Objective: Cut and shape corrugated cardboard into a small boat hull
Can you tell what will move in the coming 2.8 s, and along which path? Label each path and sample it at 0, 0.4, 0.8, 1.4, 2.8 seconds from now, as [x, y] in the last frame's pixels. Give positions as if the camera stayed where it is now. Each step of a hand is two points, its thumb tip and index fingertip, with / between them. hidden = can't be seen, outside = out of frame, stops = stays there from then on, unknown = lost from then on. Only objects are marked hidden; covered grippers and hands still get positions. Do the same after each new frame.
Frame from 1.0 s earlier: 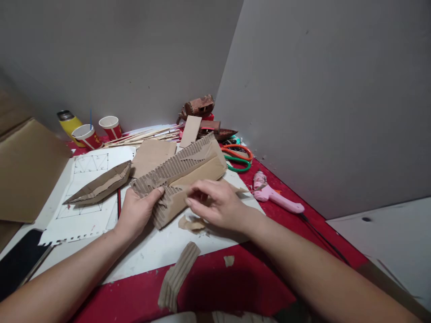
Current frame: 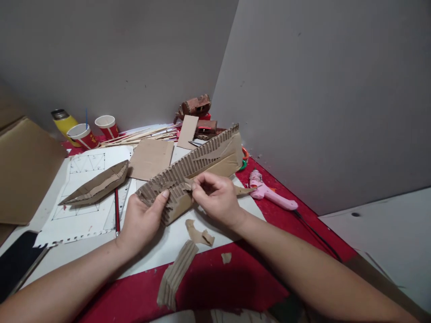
partly peeled corrugated cardboard sheet: [191, 172] [189, 160] [152, 158] [160, 150] [190, 209]
long brown paper strip: [189, 185] [216, 165] [346, 106] [187, 208] hidden
left hand: [169, 190]/[171, 184] [157, 178]/[157, 177] [142, 171]/[139, 167] [141, 171]/[140, 167] [173, 200]/[177, 198]
right hand: [193, 186]/[196, 194] [233, 159]/[236, 168] [374, 110]/[387, 132] [198, 186]/[203, 194] [177, 198]/[175, 199]

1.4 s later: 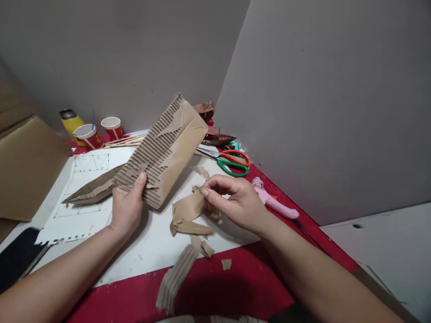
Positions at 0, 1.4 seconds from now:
partly peeled corrugated cardboard sheet: [165, 153] [193, 213]
left hand: [146, 173]/[145, 168] [176, 203]/[180, 201]
right hand: [202, 190]/[206, 199] [181, 201]/[178, 202]

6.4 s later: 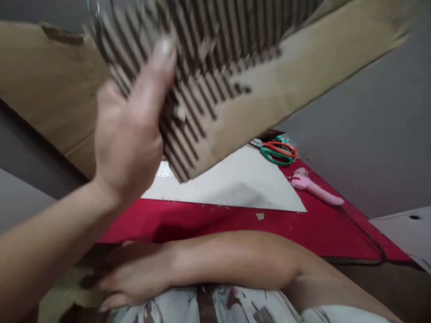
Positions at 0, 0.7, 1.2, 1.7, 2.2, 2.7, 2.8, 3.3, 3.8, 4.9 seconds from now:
partly peeled corrugated cardboard sheet: [236, 67] [257, 123] [238, 146] [244, 144] [241, 149] [228, 132] [229, 133] [224, 131] [232, 135] [238, 162]
left hand: [137, 66]/[154, 68] [224, 133]/[226, 135] [231, 148]/[232, 154] [234, 151]/[238, 148] [231, 152]/[233, 153] [220, 144]/[221, 140] [222, 144]/[222, 141] [215, 142]/[215, 142] [222, 145]/[222, 143] [233, 157]/[240, 151]
right hand: [98, 314]/[94, 304] [270, 129]/[256, 141] [259, 142]/[259, 137] [234, 160]/[230, 160] [235, 166]/[234, 171] [234, 167]/[230, 164] [233, 168]/[228, 170] [230, 201]/[234, 206] [249, 148]/[245, 146] [232, 151]/[236, 153]

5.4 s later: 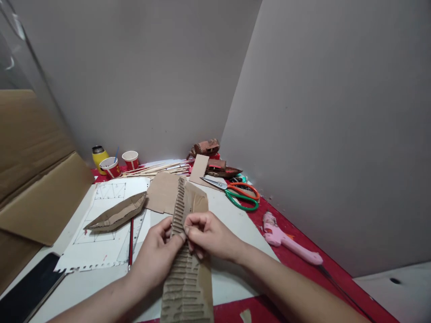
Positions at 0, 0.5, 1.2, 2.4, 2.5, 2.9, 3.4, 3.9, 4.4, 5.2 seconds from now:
partly peeled corrugated cardboard sheet: [188, 256] [184, 261] [176, 265] [183, 232] [185, 236] [196, 257] [197, 263] [199, 267] [188, 253] [192, 263]
left hand: [190, 236]/[192, 228] [181, 230]/[186, 222] [183, 234]/[186, 225] [179, 202]/[180, 200] unknown
right hand: [185, 235]/[189, 238] [181, 232]/[179, 225] [184, 219]/[190, 224] unknown

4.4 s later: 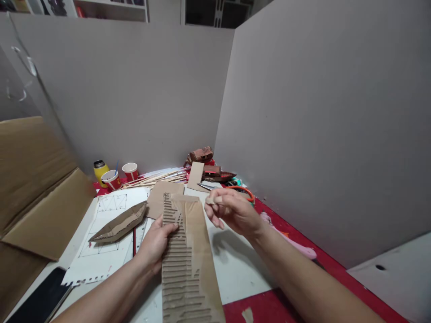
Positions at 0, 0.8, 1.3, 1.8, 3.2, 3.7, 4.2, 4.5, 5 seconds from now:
partly peeled corrugated cardboard sheet: [189, 256] [192, 266] [190, 263] [192, 263] [188, 269] [189, 277] [190, 282] [191, 286] [195, 295]
left hand: [182, 227]/[181, 218] [186, 231]/[189, 225] [183, 233]/[185, 226] [181, 240]/[186, 219] [181, 227]/[184, 222] [180, 225]/[179, 222] unknown
right hand: [212, 201]/[212, 206] [183, 226]/[185, 227] [189, 219]/[189, 222] [180, 219]/[180, 221] [181, 215]/[185, 217] [199, 187]/[196, 189] [152, 243]/[145, 245] [183, 214]/[186, 200] [181, 224]/[183, 221]

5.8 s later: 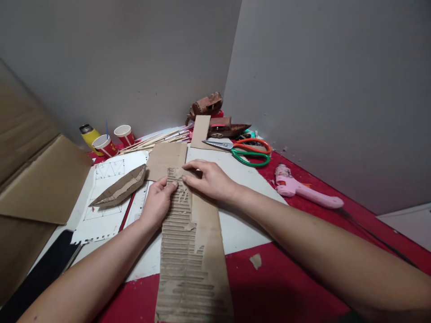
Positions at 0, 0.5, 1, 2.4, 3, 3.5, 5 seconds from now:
left hand: [183, 182]/[185, 179] [191, 189]/[193, 183] [192, 185]/[191, 181] [192, 188]/[193, 179] [185, 186]/[187, 177] [190, 190]/[191, 179] [186, 189]/[189, 181]
right hand: [184, 176]/[180, 170] [186, 181]/[190, 183] [197, 177]/[195, 180] [194, 180]/[198, 185] [196, 171]/[196, 165] [190, 179]/[188, 181] [191, 190]/[186, 188]

